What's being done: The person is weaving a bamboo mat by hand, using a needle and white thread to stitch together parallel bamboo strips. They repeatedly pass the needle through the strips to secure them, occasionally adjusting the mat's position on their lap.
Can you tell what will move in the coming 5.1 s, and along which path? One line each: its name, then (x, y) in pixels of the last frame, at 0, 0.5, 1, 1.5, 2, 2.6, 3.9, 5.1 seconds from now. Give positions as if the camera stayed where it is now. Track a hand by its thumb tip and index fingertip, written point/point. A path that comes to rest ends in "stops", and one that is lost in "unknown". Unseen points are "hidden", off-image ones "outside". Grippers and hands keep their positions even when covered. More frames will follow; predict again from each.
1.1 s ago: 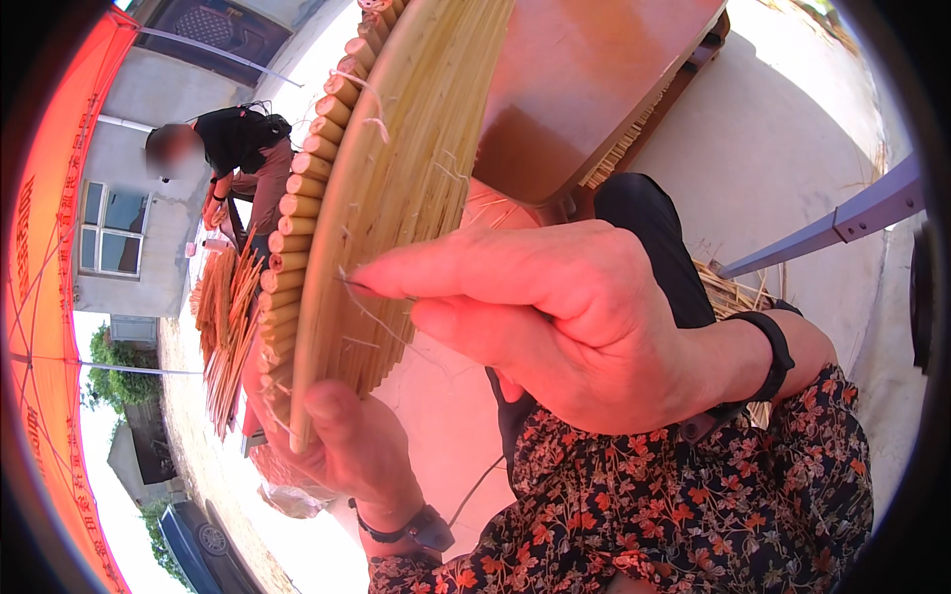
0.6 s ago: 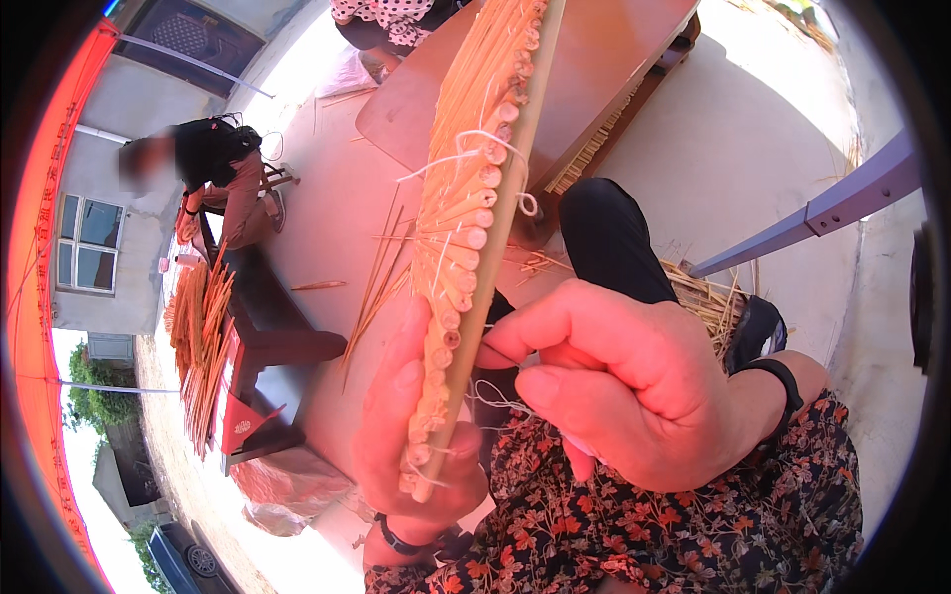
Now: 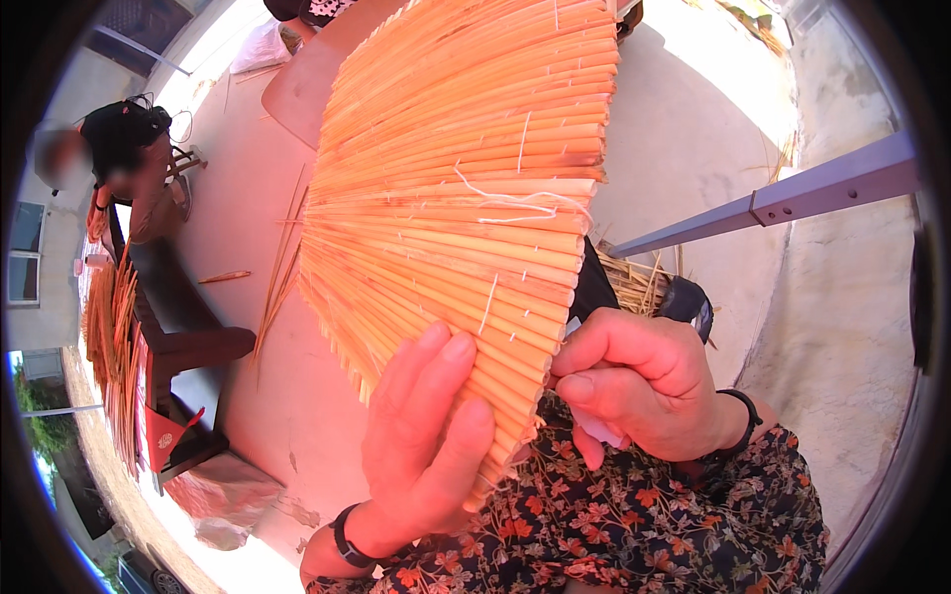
bamboo strip mat: (453, 186) (438, 213) (482, 230) (465, 235) (459, 250) (472, 234) (450, 242) (447, 197)
small white scrap: (597, 428) (577, 422) (604, 411) hidden hidden (583, 403) (550, 392) (644, 225)
left hand: (506, 441)/(481, 397) (500, 439)/(469, 394) (546, 433)/(522, 386) (519, 424)/(504, 393) (507, 425)/(507, 404) (540, 428)/(517, 378) (495, 392)/(497, 370) (521, 335)/(521, 302)
right hand: (569, 386)/(543, 387) (550, 377)/(534, 380) (588, 375)/(572, 371) (560, 379)/(552, 371) (563, 389)/(555, 390) (567, 365)/(566, 377) (535, 349)/(527, 352) (586, 244)/(584, 229)

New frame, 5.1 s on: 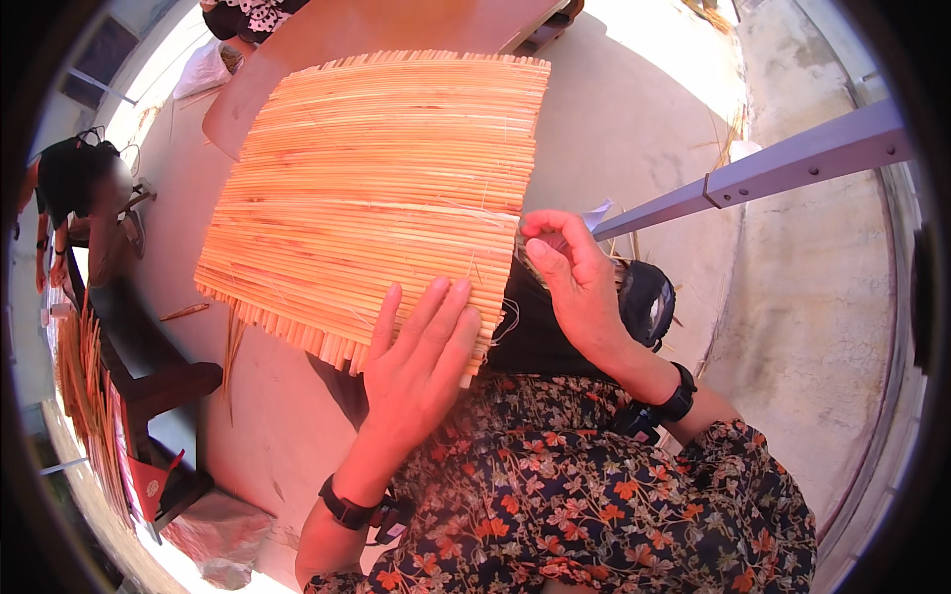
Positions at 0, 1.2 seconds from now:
bamboo strip mat: (379, 205) (440, 130)
left hand: (469, 345)/(465, 310) (507, 158)/(499, 177)
right hand: (533, 242)/(532, 225) (565, 247)/(548, 222)

